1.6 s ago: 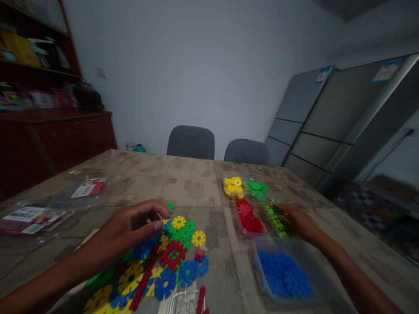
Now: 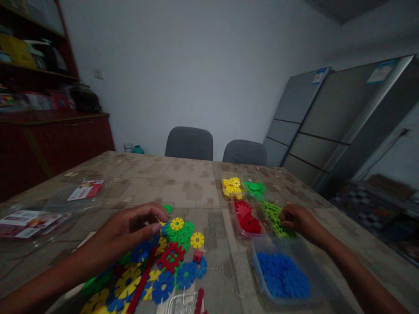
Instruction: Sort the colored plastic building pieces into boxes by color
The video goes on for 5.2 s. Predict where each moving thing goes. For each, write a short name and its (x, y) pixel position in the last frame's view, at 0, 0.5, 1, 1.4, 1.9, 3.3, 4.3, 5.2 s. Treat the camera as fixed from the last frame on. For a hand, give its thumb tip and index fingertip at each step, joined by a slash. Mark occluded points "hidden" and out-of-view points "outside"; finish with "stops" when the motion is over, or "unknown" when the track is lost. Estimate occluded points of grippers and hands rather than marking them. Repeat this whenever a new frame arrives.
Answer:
red square lattice piece: (171, 257) (171, 257) (171, 257) (171, 257) (171, 257) (176, 255) outside (229, 273)
long red strip: (142, 280) (142, 280) (142, 280) (142, 280) (142, 280) (151, 268) hidden hidden
long red strip: hidden hidden hidden outside outside outside outside (182, 248)
left hand: (162, 224)/(166, 227) (163, 225)/(166, 229) (159, 223)/(162, 227) (110, 256)/(132, 233) (110, 283)/(145, 250) (144, 304)/(151, 277) (120, 272)/(114, 288) unknown
right hand: (283, 224)/(283, 223) (280, 212)/(278, 213) (285, 204)/(281, 208) (228, 290)/(212, 281) (191, 267)/(179, 266) (182, 265)/(181, 252) outside (236, 268)/(224, 263)

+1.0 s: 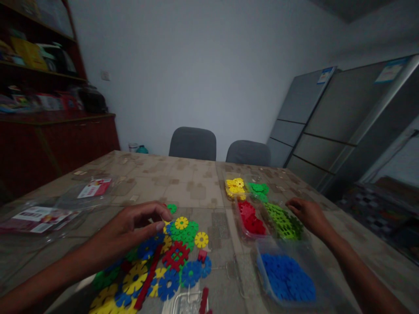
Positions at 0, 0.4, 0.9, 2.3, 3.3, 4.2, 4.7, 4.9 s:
red square lattice piece: (176, 255) (176, 255) (176, 255) (181, 253) outside (234, 273) (261, 214) hidden
long red strip: (149, 277) (149, 277) (149, 277) (158, 264) hidden hidden hidden hidden
long red strip: hidden outside outside outside outside (188, 246) (233, 209) hidden
left hand: (165, 221)/(169, 225) (119, 252)/(139, 230) (118, 278)/(151, 247) (151, 299)/(158, 273) (129, 267)/(123, 283) unknown
right hand: (290, 205)/(286, 210) (233, 289)/(217, 280) (196, 266)/(185, 264) (187, 263)/(186, 251) outside (240, 268)/(229, 263) (262, 214)/(260, 211) (281, 205)/(277, 203)

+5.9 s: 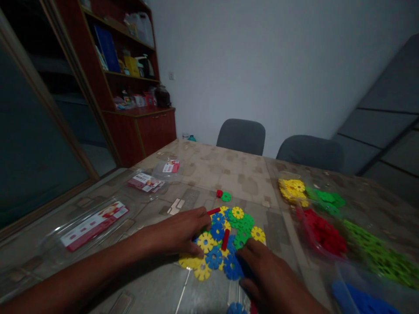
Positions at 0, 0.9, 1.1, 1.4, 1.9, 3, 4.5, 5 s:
stack of yellow flower discs: (189, 260) (187, 265) (191, 262) (190, 262) (190, 289) (205, 276) (221, 271) (265, 235)
yellow flower disc: (202, 271) (211, 278) (212, 280) (213, 279) (216, 280) (231, 285) hidden hidden
blue flower disc: (214, 257) (214, 257) (214, 257) (203, 268) hidden hidden hidden (184, 264)
left hand: (201, 258)/(207, 239) (179, 272)/(202, 254) (179, 279)/(200, 253) (176, 268)/(191, 253) (175, 293)/(199, 292) (193, 292)/(208, 269) (208, 278)/(214, 267) (205, 231)/(209, 225)
right hand: (250, 280)/(236, 266) (205, 280)/(211, 287) (216, 290)/(210, 271) (217, 292)/(212, 273) (225, 301)/(214, 277) (240, 299)/(230, 276) (226, 280)/(210, 264) (270, 238)/(259, 229)

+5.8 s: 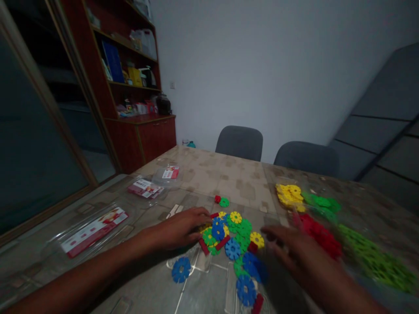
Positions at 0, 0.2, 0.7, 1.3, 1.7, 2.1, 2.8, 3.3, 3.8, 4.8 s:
yellow flower disc: (257, 240) (257, 240) (253, 239) (252, 236) (256, 240) (239, 219) (235, 225) (222, 214) (220, 217) (220, 221)
yellow flower disc: hidden (205, 235) (205, 236) (201, 239) (195, 238) (200, 227) (205, 229) (190, 231) (198, 225) (215, 225)
left hand: (201, 236)/(214, 229) (199, 247)/(207, 241) (199, 239)/(208, 237) (197, 251)/(203, 241) (191, 239)/(197, 236) (197, 226)/(207, 222) (201, 230)/(208, 231) (186, 230)/(188, 234) (194, 225)/(194, 226) (208, 227)/(205, 221)
right hand: (269, 243)/(258, 233) (251, 275)/(238, 254) (259, 246)/(252, 243) (256, 241)/(255, 235) (260, 244)/(255, 236) (242, 222)/(239, 216) (239, 229)/(237, 225) (224, 213)/(226, 212) (216, 215)/(219, 212) (220, 219)/(224, 217)

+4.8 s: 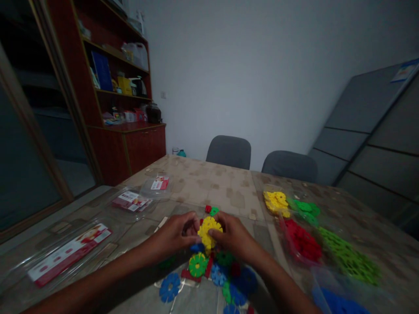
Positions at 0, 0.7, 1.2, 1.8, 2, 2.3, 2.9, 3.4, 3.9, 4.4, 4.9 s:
short red strip: (251, 313) (251, 313) (246, 313) (239, 313) (237, 313) (224, 272) (206, 265) (206, 206) (213, 245) (220, 276) (243, 242)
short red strip: (199, 224) (199, 224) (199, 224) (199, 224) (199, 224) (199, 224) (192, 226) (188, 228) (200, 237) hidden hidden
small red cube: (234, 270) (234, 270) (234, 270) hidden hidden hidden hidden hidden (221, 238) hidden hidden
yellow flower disc: (211, 231) (276, 200) hidden hidden hidden hidden hidden hidden hidden hidden hidden
left hand: (199, 239)/(196, 233) (179, 232)/(181, 232) (156, 261)/(171, 247) (186, 296)/(189, 280) (193, 290)/(194, 283) (194, 242)/(193, 239) (192, 229)/(201, 228) (183, 234)/(189, 232) (201, 248)/(206, 238) (220, 281)/(220, 270) (206, 243)/(214, 241)
right hand: (211, 230)/(214, 227) (287, 193)/(286, 194) (239, 285)/(228, 273) outside outside (225, 276)/(222, 276) (211, 263)/(210, 262) (201, 209)/(203, 204) (209, 249)/(211, 249) (224, 246)/(206, 256) (246, 244)/(240, 239)

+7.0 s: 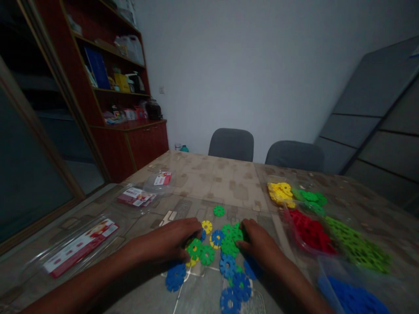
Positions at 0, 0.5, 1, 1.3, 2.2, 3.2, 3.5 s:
green flower disc: (196, 249) (194, 234) (197, 243) (199, 251) (206, 256) (203, 257) (206, 247)
bunch of green flower discs: (238, 233) (239, 237) (239, 236) (240, 238) (240, 230) (232, 246) (228, 250)
left hand: (185, 260)/(197, 243) (191, 243)/(189, 242) (190, 251)/(199, 245) (193, 257)/(204, 247) (199, 266)/(206, 252) (195, 262)/(201, 257) (204, 250)/(204, 250)
right hand: (240, 244)/(239, 234) (245, 249)/(241, 243) (245, 251)/(240, 238) (246, 253)/(242, 242) (241, 239)/(240, 229) (234, 256)/(227, 245) (234, 259)/(228, 242)

